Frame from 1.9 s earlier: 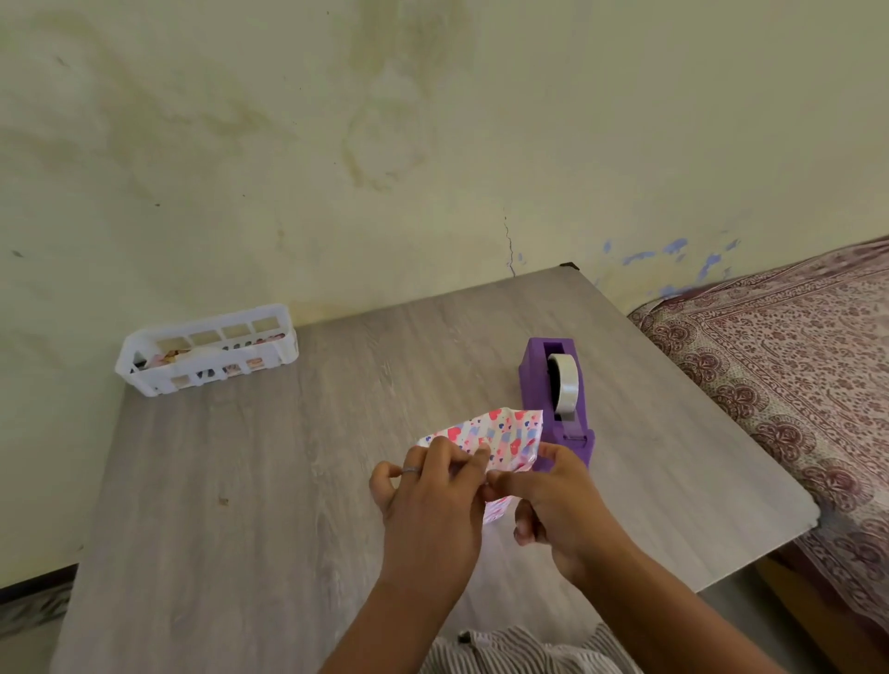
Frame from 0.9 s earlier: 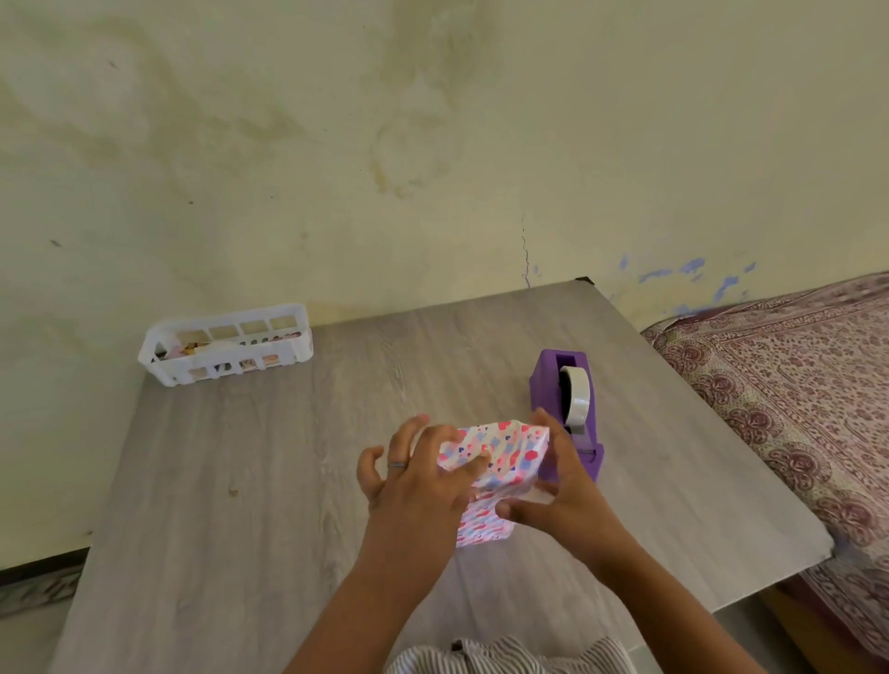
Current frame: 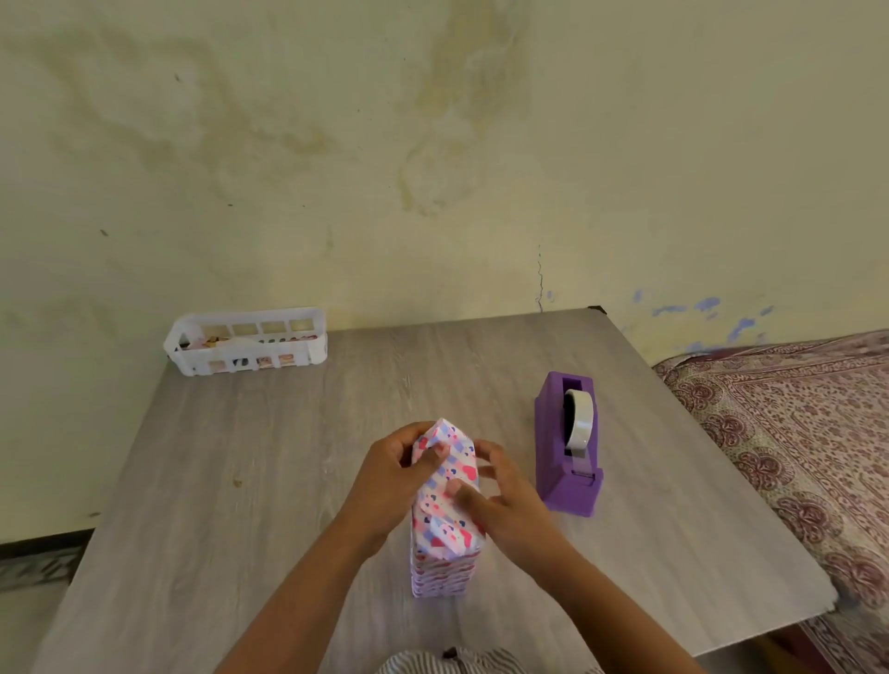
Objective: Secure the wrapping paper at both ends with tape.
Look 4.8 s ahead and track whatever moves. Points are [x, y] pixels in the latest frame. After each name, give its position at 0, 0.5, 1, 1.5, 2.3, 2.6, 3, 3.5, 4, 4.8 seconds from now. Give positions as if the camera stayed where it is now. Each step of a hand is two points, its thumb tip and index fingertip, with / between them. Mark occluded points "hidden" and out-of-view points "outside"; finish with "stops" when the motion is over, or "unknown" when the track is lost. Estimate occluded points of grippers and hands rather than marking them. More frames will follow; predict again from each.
left hand: [443, 444]/[446, 428] [433, 425]/[426, 412] [438, 412]/[429, 412] [439, 419]/[431, 412] [432, 434]/[431, 413] [445, 445]/[434, 429] [440, 451]/[436, 434] [430, 446]/[426, 439] stops
right hand: [444, 479]/[457, 447] [438, 478]/[447, 450] [440, 483]/[453, 449] [441, 484]/[452, 451] [441, 483]/[453, 448] [440, 486]/[454, 448] [439, 448]/[445, 430] [439, 424]/[436, 436] [449, 425]/[422, 417] [446, 424]/[428, 418]

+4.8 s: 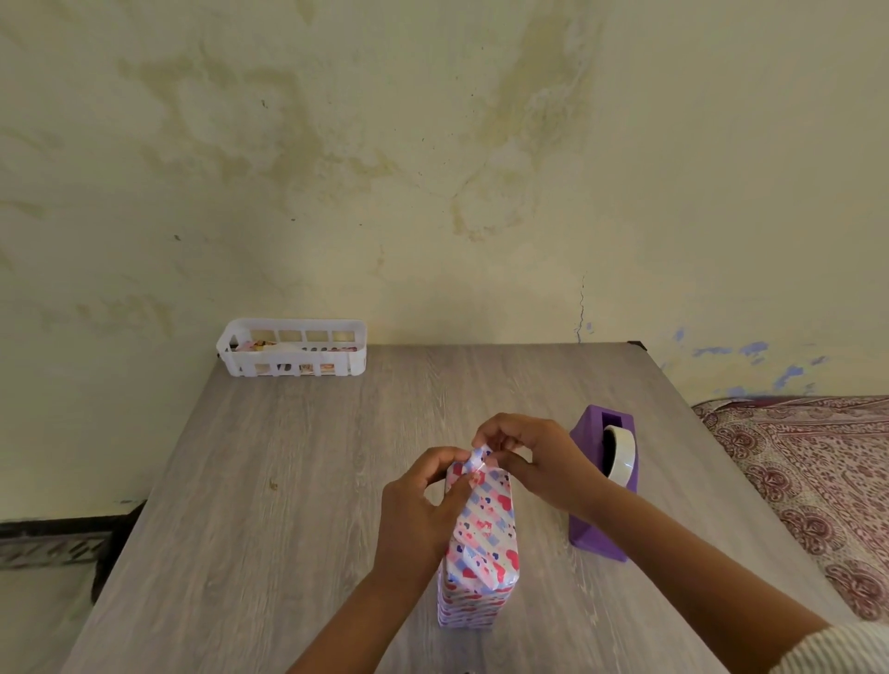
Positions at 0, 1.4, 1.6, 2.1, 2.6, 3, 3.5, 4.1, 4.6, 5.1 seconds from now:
box wrapped in heart-patterned paper: [481, 542] [485, 548] [483, 547] [492, 544] [490, 553] [491, 554] [497, 559] [518, 538] stops
purple tape dispenser: [606, 478] [606, 478] [606, 478] [606, 478] [606, 478] [606, 478] [606, 478] [606, 478] [611, 483] [590, 512]
left hand: [477, 472]/[474, 457] [467, 465]/[474, 454] [467, 465]/[475, 460] [478, 473]/[483, 460] [476, 476]/[489, 472] [478, 476]/[491, 470] [502, 622]/[490, 479] [537, 578]/[515, 470] [534, 580]/[506, 473] [529, 582]/[502, 474]
right hand: [491, 450]/[474, 442] [480, 465]/[485, 474] [486, 458]/[486, 465] [495, 452]/[492, 457] [499, 486]/[489, 485] [508, 556]/[497, 454] [519, 587]/[510, 455] [579, 509]/[594, 448] [610, 500]/[619, 508] [581, 548]/[589, 550]

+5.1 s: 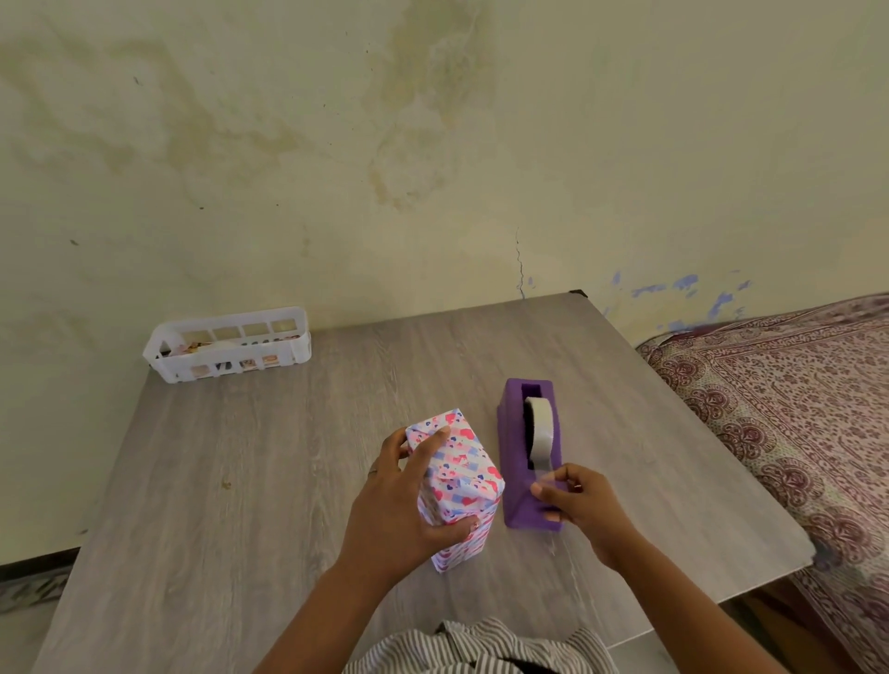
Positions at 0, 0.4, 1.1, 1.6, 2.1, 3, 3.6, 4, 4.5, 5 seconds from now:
purple tape dispenser: [531, 452] [520, 457] [510, 419] [501, 419] stops
left hand: [475, 524]/[439, 430] [476, 526]/[442, 432] [482, 511]/[438, 435] [479, 516]/[439, 435] [481, 513]/[441, 433] [470, 487]/[425, 414] [477, 522]/[419, 436] [478, 523]/[421, 420] [478, 526]/[429, 435] [482, 519]/[431, 432]
right hand: [530, 487]/[538, 487] [530, 482]/[536, 480] [522, 455]/[513, 459] [523, 477]/[516, 484] [537, 471]/[525, 463] [436, 426]/[446, 400] [445, 442]/[466, 449] [501, 433]/[514, 447] [523, 444]/[523, 451] [538, 471]/[542, 471]

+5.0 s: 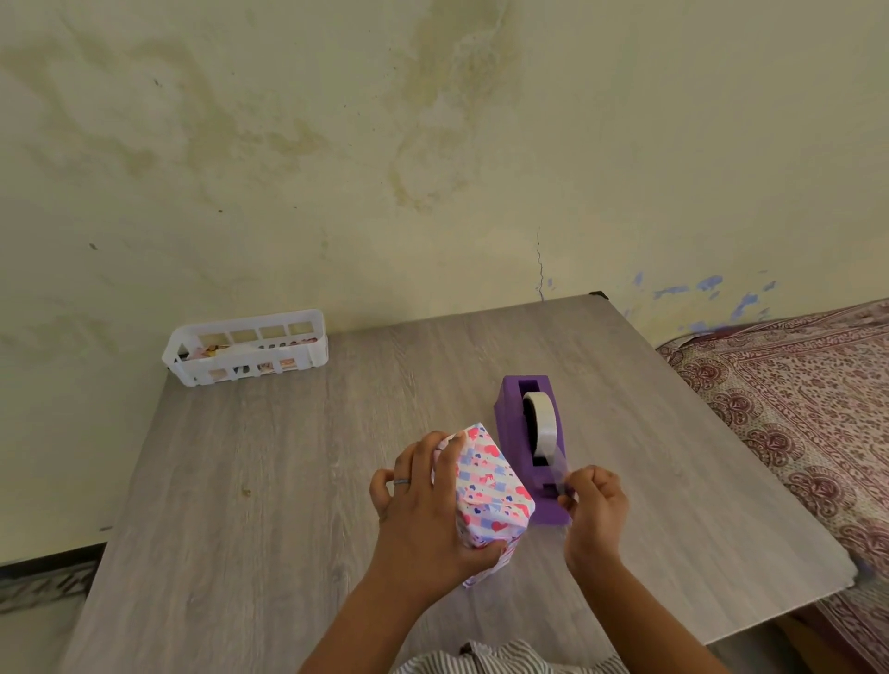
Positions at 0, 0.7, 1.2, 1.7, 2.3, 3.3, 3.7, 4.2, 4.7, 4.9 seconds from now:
box wrapped in heart-patterned paper: [489, 500] [491, 499] [491, 502] [491, 502] [496, 499] [492, 493] [486, 496] [482, 494] [486, 476] [473, 483]
purple tape dispenser: [533, 446] [539, 457] [539, 463] [528, 461] stops
left hand: [514, 539]/[458, 446] [516, 532]/[458, 444] [514, 535]/[460, 442] [516, 539]/[460, 446] [518, 533]/[458, 446] [511, 539]/[449, 435] [509, 534]/[445, 442] [512, 537]/[442, 446] [491, 521]/[403, 422] [468, 513]/[420, 441]
right hand: [566, 484]/[571, 485] [562, 522]/[564, 523] [566, 515]/[563, 522] [599, 505]/[593, 509] [481, 420]/[482, 391] [498, 445]/[499, 435] [484, 435]/[475, 446] [526, 482]/[493, 496] [495, 499]/[506, 440] [500, 474]/[495, 442]

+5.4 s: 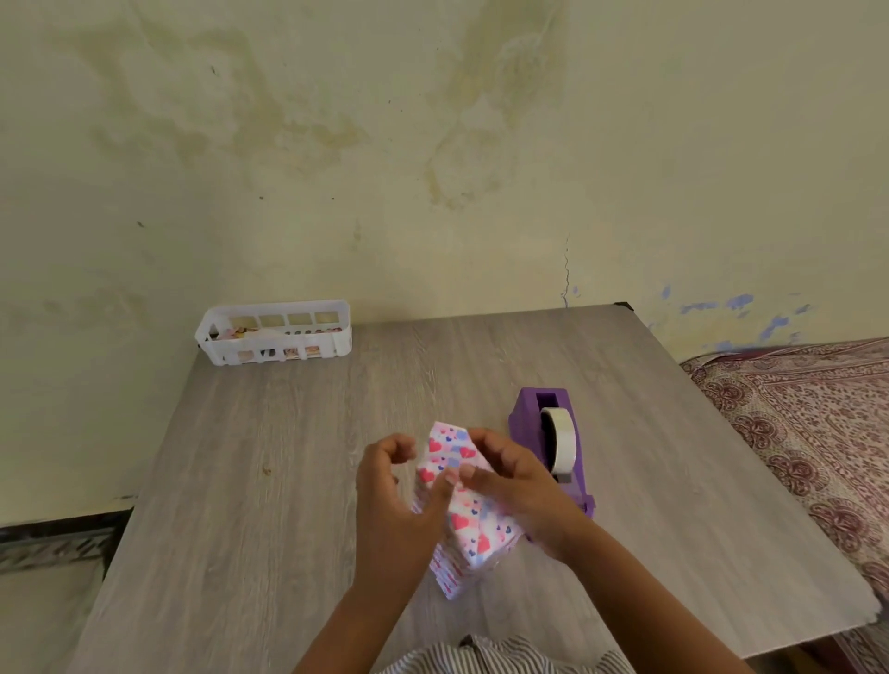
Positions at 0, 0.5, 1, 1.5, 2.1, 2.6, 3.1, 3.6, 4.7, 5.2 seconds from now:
box wrapped in heart-patterned paper: [465, 509] [479, 524] [474, 515] [458, 521] [461, 526] [467, 534] [474, 533] stops
left hand: [451, 468]/[419, 447] [461, 466]/[465, 449] [453, 453]/[455, 443] [437, 434]/[453, 416] [448, 419]/[449, 421] [461, 438]/[463, 395] [461, 451]/[466, 446] [470, 456]/[479, 446] [493, 575]/[457, 448] [491, 577]/[474, 456]
right hand: [459, 466]/[450, 441] [453, 423]/[454, 436] [464, 433]/[471, 425] [456, 447]/[460, 418] [456, 449]/[459, 457] [460, 450]/[461, 446] [474, 447]/[477, 445] [477, 448]/[481, 452] [471, 467]/[466, 465] [479, 534]/[463, 469]

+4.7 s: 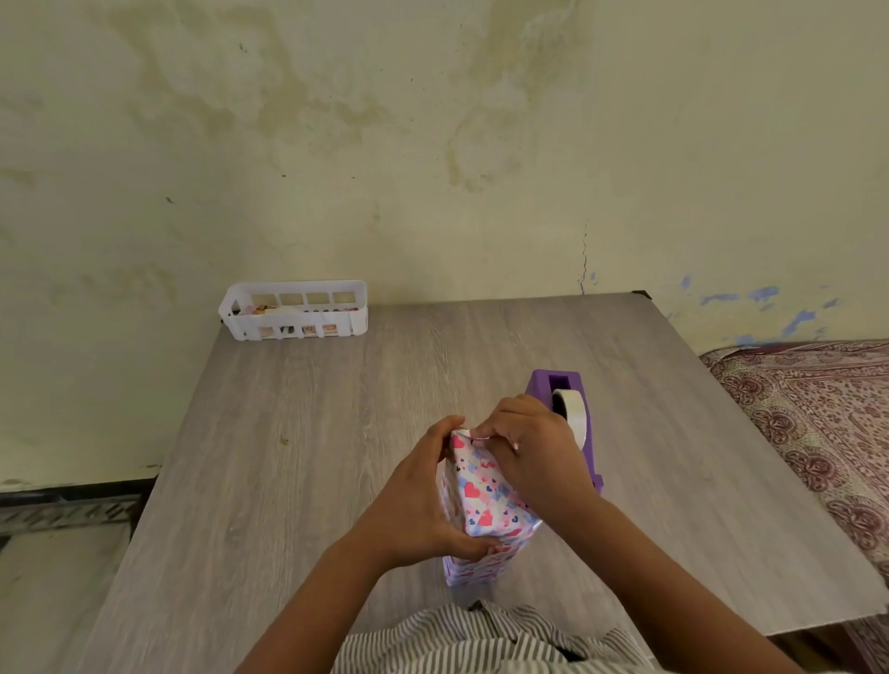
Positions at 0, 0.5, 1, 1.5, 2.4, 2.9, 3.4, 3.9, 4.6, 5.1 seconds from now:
box wrapped in heart-patterned paper: [486, 509] [482, 504] [497, 491] [490, 463] [491, 462] [490, 461] [492, 461] [492, 462] stops
left hand: [500, 541]/[468, 420] [497, 541]/[485, 428] [513, 527]/[500, 429] [507, 494]/[489, 411] [508, 495]/[485, 415] [507, 495]/[482, 416] [511, 490]/[485, 410] [507, 496]/[470, 402] [510, 494]/[468, 399] [510, 495]/[477, 401]
right hand: [481, 439]/[476, 437] [487, 500]/[473, 439] [513, 519]/[518, 444] [588, 479]/[594, 461] [591, 483]/[597, 486] [588, 496]/[584, 501] [611, 536]/[608, 544] [572, 474]/[596, 445] [470, 413]/[491, 387] [477, 414]/[511, 401]

